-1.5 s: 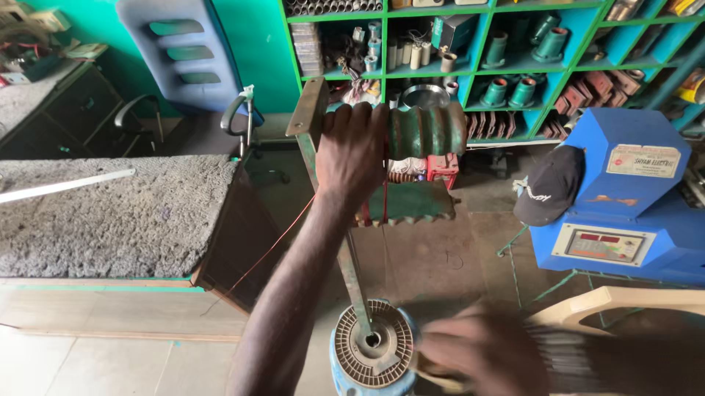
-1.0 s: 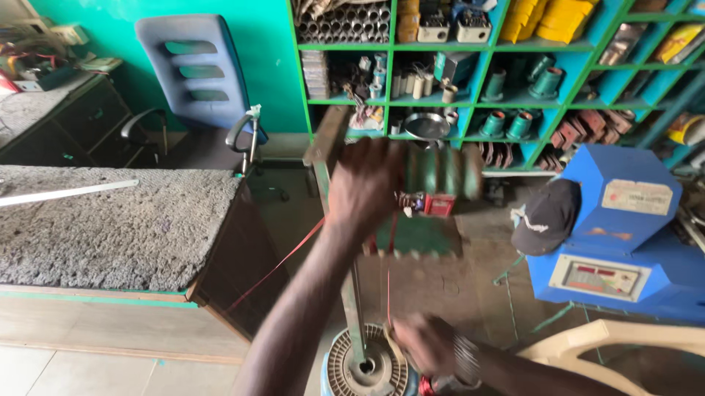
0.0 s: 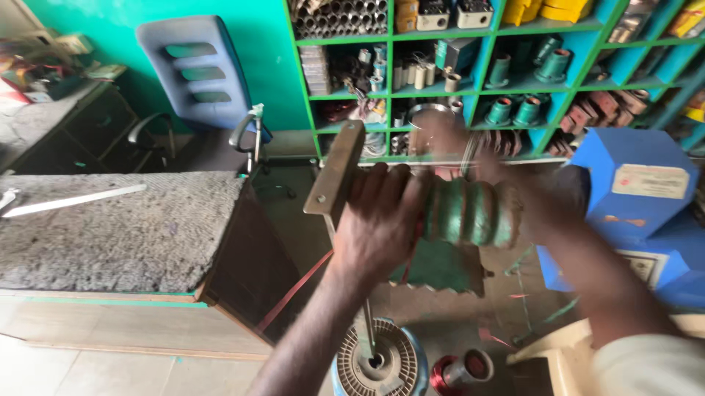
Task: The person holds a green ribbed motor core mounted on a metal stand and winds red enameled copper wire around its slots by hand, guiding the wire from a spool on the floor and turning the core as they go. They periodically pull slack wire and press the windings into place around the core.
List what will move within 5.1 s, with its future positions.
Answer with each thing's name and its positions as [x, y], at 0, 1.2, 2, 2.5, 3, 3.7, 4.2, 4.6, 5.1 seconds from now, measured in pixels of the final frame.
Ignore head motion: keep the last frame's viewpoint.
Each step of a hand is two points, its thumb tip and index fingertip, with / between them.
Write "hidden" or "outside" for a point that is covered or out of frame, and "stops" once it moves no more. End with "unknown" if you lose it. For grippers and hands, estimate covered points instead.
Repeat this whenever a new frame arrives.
green ribbed winding core on metal stand: [441, 210] [438, 204] [427, 179] [434, 199] [439, 210] [418, 183] [431, 195] [431, 170] [418, 153]
red enameled copper wire: [410, 264] [409, 245] [403, 234] [407, 246] [412, 248] [399, 239] [410, 239] [409, 214] [400, 202]
brown cloth rag: [419, 141] [422, 136] [400, 352] [410, 254] [421, 153] [396, 288] [479, 244] [452, 108] [448, 328]
left hand: [417, 212]/[420, 170] [415, 202]/[415, 159] [406, 180]/[406, 145] [409, 196]/[409, 165] [414, 208]/[413, 167] [401, 196]/[399, 156] [409, 202]/[408, 157] [410, 169]/[408, 133] [398, 156]/[396, 139]
right hand: [425, 148]/[427, 142] [422, 148]/[417, 133] [422, 357]/[407, 343] [413, 281]/[399, 267] [435, 163]/[425, 153] [410, 272]/[410, 267] [415, 187]/[417, 182] [484, 116]/[483, 109] [483, 313]/[465, 296]

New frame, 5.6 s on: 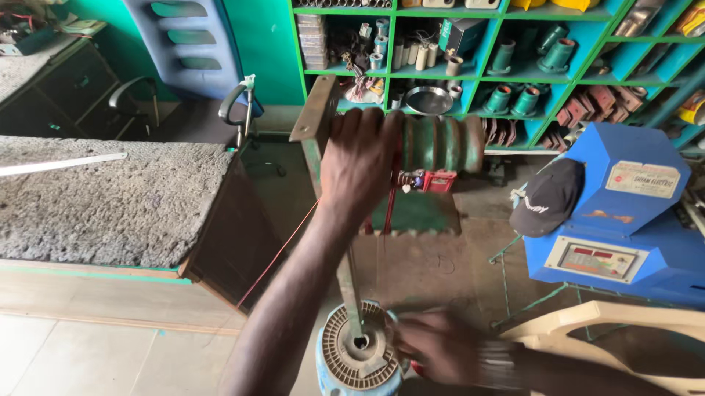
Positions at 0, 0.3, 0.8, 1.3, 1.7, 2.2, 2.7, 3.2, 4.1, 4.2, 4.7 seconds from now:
green ribbed winding core on metal stand: [414, 143] [436, 184] [422, 163] [416, 151] [437, 191] [450, 202] [434, 172] [426, 149] [420, 198] [420, 193] [408, 182]
red enameled copper wire: [392, 198] [411, 216] [405, 202] [393, 203] [402, 224] [411, 234] [408, 209] [402, 197] [387, 217] [385, 217] [370, 212]
brown cloth rag: [394, 343] [421, 88] [471, 135] outside [378, 287] [443, 130] [496, 40] [469, 315] [500, 171] [537, 206] [509, 258]
left hand: [394, 148]/[397, 116] [410, 182]/[407, 129] [406, 154]/[406, 106] [397, 159]/[395, 126] [412, 193]/[414, 152] [419, 195]/[422, 151] [408, 167]/[409, 118] [403, 151]/[406, 110] [398, 200]/[403, 160] [393, 193]/[402, 154] [385, 183]/[390, 145]
right hand: [420, 351]/[401, 331] [426, 100]/[416, 83] [481, 140]/[468, 125] [450, 356]/[439, 341] [396, 269]/[395, 263] [419, 137]/[418, 123] [473, 78]/[475, 68] [463, 278]/[446, 264] [507, 163]/[500, 147] [560, 172]/[552, 165] [514, 233]/[495, 215]

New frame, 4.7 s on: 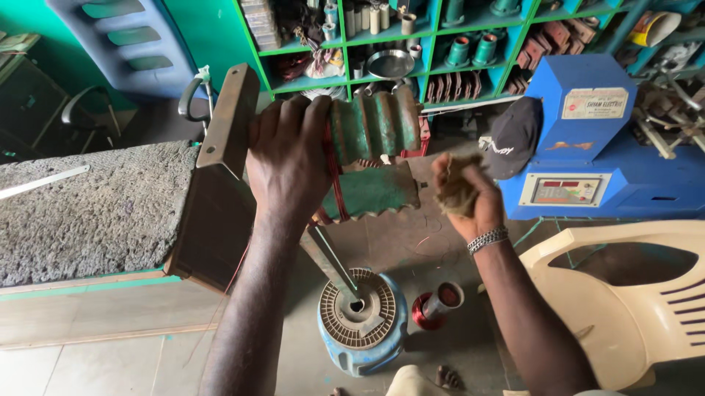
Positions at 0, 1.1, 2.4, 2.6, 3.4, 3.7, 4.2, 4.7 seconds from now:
green ribbed winding core on metal stand: [348, 130] [344, 128] [384, 162] [381, 160] [365, 153] [350, 135] [332, 128] [320, 130]
red enameled copper wire: [335, 176] [335, 173] [350, 200] [348, 199] [341, 194] [339, 188] [319, 180] [326, 176]
brown cloth rag: [456, 187] [389, 189] stops
left hand: [327, 135]/[323, 95] [324, 135]/[315, 94] [376, 92]/[360, 57] [378, 88]/[372, 68] [344, 74]/[346, 79] [319, 70]/[325, 61] [307, 51]/[322, 46] [325, 51]/[343, 57]
right hand: [472, 170]/[453, 158] [402, 119]/[397, 98] outside outside [350, 175]/[359, 81] [340, 166]/[351, 118] [312, 143]/[319, 96] [299, 158]/[332, 97]

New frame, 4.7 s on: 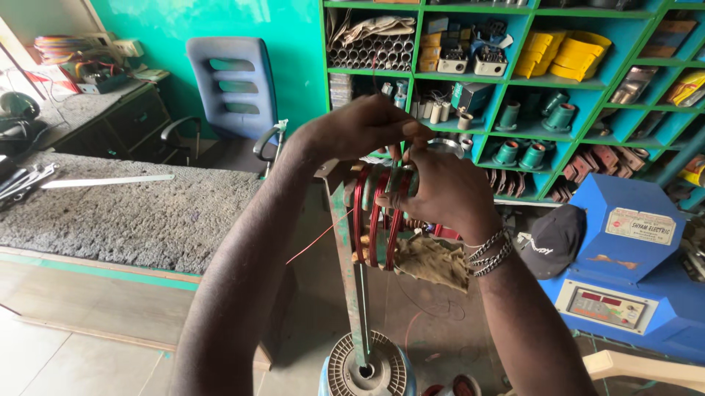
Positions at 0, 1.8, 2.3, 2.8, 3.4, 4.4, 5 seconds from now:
green ribbed winding core on metal stand: [397, 185] [413, 187] [419, 183] [421, 179] [415, 178] [413, 182] [406, 184]
red enameled copper wire: [394, 220] [405, 206] [409, 203] [419, 199] [411, 198] [401, 205] [397, 204]
right hand: [376, 202]/[411, 163] [396, 160]/[404, 155] [400, 158]/[414, 155] [405, 157]/[420, 153] [405, 155]/[423, 151] [392, 159]/[412, 155] [386, 157]/[402, 155]

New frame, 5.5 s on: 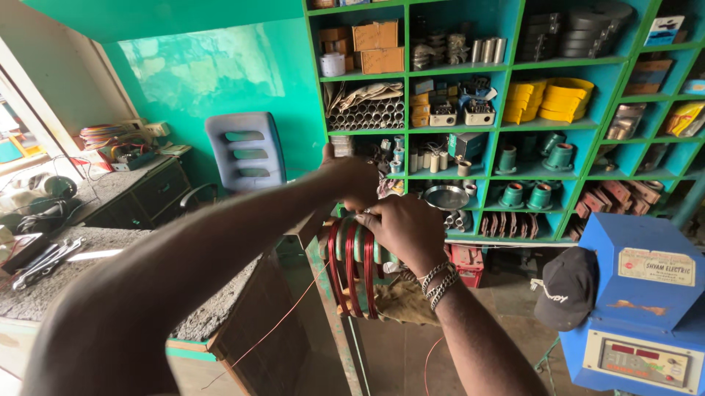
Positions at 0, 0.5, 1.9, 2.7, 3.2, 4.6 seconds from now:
green ribbed winding core on metal stand: [378, 246] [384, 246] [377, 251] [387, 236] [368, 233] [390, 235]
red enameled copper wire: [369, 268] [375, 268] [371, 271] [361, 283] [343, 280] [377, 280]
brown cloth rag: [403, 300] [403, 300] [403, 300] [403, 300] [373, 287] [394, 270]
left hand: [360, 207]/[356, 202] [360, 210]/[368, 204] [350, 212]/[357, 201] [375, 210]/[374, 210] [361, 203]/[348, 217] [391, 202]/[372, 218]
right hand: [357, 219]/[373, 218] [366, 218]/[383, 219] [357, 224]/[373, 221] [400, 189]/[407, 177] [373, 318]/[371, 301] [393, 253]/[403, 211]

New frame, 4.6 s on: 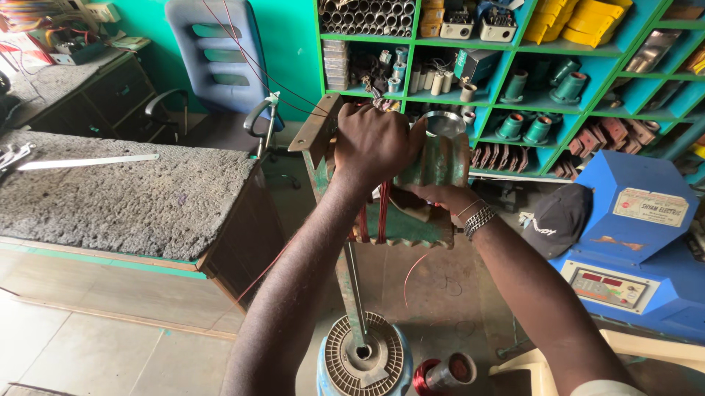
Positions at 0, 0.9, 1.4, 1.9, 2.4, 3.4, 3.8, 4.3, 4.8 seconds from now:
green ribbed winding core on metal stand: [416, 162] [413, 156] [429, 164] [435, 148] [440, 141] [471, 182] [462, 176] [438, 153] [418, 145]
red enameled copper wire: [383, 209] [379, 211] [392, 223] [403, 201] [402, 200] [413, 237] [418, 223] [401, 208] [382, 203]
brown cloth rag: [408, 200] [407, 325] [436, 105] [457, 263] [422, 324] [487, 240] [488, 114] [455, 340] [406, 340]
left hand: [423, 122]/[395, 141] [418, 135]/[391, 137] [416, 144]/[403, 146] [429, 129]/[414, 135] [433, 116]/[418, 128] [459, 155]/[444, 159] [454, 148]/[440, 156] [429, 129]/[415, 144] [407, 126]/[392, 137]
right hand: [404, 181]/[418, 134] [417, 329]/[409, 313] [429, 117]/[420, 102] [490, 218]/[495, 203] [444, 327]/[445, 318] [435, 207]/[441, 203] [501, 130]/[510, 123] [466, 282]/[471, 273] [421, 337]/[425, 328]

